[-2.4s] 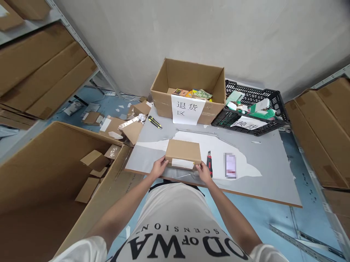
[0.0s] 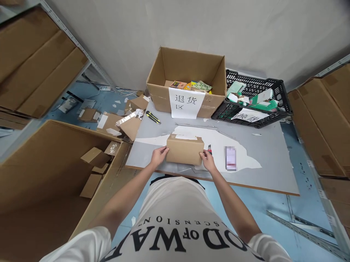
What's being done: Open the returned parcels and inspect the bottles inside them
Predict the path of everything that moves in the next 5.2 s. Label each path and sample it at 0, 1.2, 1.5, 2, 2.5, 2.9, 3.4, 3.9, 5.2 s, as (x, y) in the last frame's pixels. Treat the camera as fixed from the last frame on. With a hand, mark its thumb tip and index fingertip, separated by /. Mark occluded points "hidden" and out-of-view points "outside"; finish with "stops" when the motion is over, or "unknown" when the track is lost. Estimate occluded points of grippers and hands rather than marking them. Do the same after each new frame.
red and black utility knife: (210, 150) (210, 150) (210, 150) (210, 150) (210, 150) (210, 150) (212, 155) (211, 155) (138, 134)
left hand: (169, 149)/(169, 147) (168, 163)/(167, 155) (170, 161)/(170, 156) (168, 149)/(168, 147) (173, 151)/(170, 143) (173, 150)/(168, 143) (171, 150)/(168, 143) (179, 162)/(182, 153) (180, 166)/(181, 153)
right hand: (200, 153)/(199, 150) (198, 167)/(200, 158) (197, 165)/(198, 160) (202, 150)/(202, 149) (201, 147)/(200, 149) (200, 146)/(199, 147) (207, 161)/(211, 159) (211, 158)/(214, 153) (184, 147)/(175, 143)

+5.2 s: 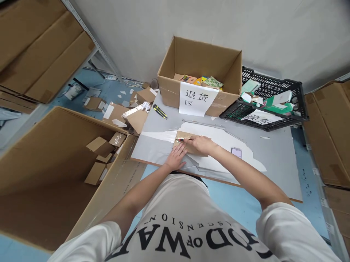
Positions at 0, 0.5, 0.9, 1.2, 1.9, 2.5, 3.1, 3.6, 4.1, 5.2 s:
red and black utility knife: (189, 140) (197, 142) (210, 146) (235, 151) (225, 156) (222, 157) (219, 163) (216, 172) (220, 171) (216, 168)
right hand: (193, 145)/(183, 140) (205, 145)/(194, 142) (223, 149)/(207, 146) (245, 154)/(228, 151) (224, 160)/(223, 153) (220, 161)/(220, 154) (218, 166)/(220, 158) (216, 175)/(216, 166) (220, 174)/(224, 168) (203, 160)/(206, 155)

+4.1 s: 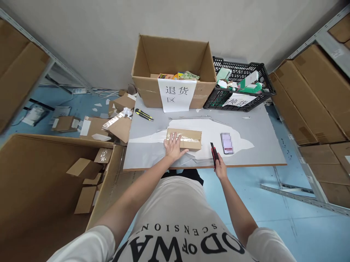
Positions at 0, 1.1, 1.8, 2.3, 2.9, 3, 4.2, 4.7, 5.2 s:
red and black utility knife: (215, 156) (210, 153) (210, 153) (210, 153) (210, 153) (210, 153) (210, 153) (210, 153) (210, 148)
left hand: (188, 149)/(181, 136) (171, 131)/(171, 129) (173, 153)/(170, 148) (178, 154)/(177, 151) (178, 116)/(179, 117) (181, 115)/(183, 119) (165, 142)/(167, 142) (166, 142)/(164, 137) (180, 148)/(176, 125)
right hand: (216, 159)/(218, 153) (197, 151)/(199, 145) (193, 125)/(194, 124) (191, 127)/(195, 123) (207, 161)/(200, 159) (207, 158)/(198, 157) (196, 128)/(195, 131) (208, 135)/(209, 132) (209, 150)/(209, 147)

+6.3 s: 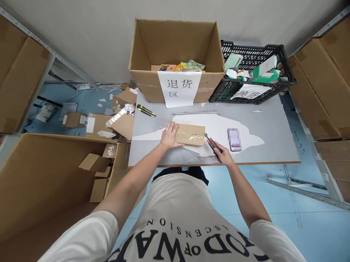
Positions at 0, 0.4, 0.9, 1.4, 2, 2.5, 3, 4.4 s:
red and black utility knife: (214, 147) (214, 155) (213, 157) (214, 151) (215, 146) (214, 157) stops
left hand: (184, 146)/(179, 125) (184, 146)/(179, 125) (184, 147)/(179, 125) (184, 145)/(178, 126) (186, 156)/(184, 140) (187, 160)/(184, 141) (187, 161)/(184, 141) (168, 144)/(172, 125)
right hand: (214, 148)/(213, 141) (214, 155)/(212, 147) (215, 159)/(213, 151) unknown

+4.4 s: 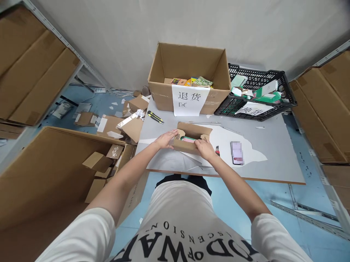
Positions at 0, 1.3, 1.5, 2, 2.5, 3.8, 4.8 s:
green and white product carton: (189, 140) (189, 140) (189, 140) (189, 140) (189, 140) (184, 139) (201, 140)
left hand: (173, 149)/(178, 132) (187, 146)/(185, 145) (186, 148)/(183, 141) (180, 154)/(173, 133) (181, 155)/(173, 135) (177, 158)/(181, 149) (185, 154)/(185, 150)
right hand: (197, 148)/(194, 145) (197, 145)/(196, 145) (199, 148)/(205, 140) (200, 157)/(210, 139) (206, 149)/(210, 137) (185, 144)/(182, 136) (201, 143)/(201, 135)

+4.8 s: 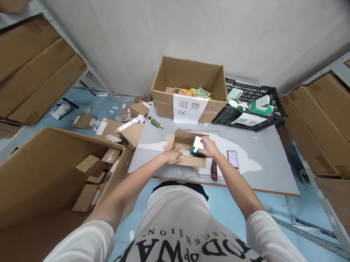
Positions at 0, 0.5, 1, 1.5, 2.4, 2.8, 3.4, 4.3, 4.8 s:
small brown cardboard parcel: (188, 149) (180, 136) (179, 129) stops
green and white product carton: (199, 147) (205, 135) (200, 155) (197, 158) stops
left hand: (183, 160)/(182, 157) (177, 146)/(174, 145) (173, 140)/(178, 135) (199, 169)/(191, 150) (198, 168)/(190, 144) (198, 169)/(191, 145) (197, 171)/(196, 149) (197, 165)/(195, 150) (197, 170)/(191, 145)
right hand: (199, 150)/(199, 142) (209, 141)/(213, 133) (200, 154)/(207, 151) (194, 159)/(200, 153) (197, 168)/(191, 153) (197, 166)/(194, 153) (199, 163)/(198, 156) (200, 155)/(197, 152) (202, 146)/(203, 142)

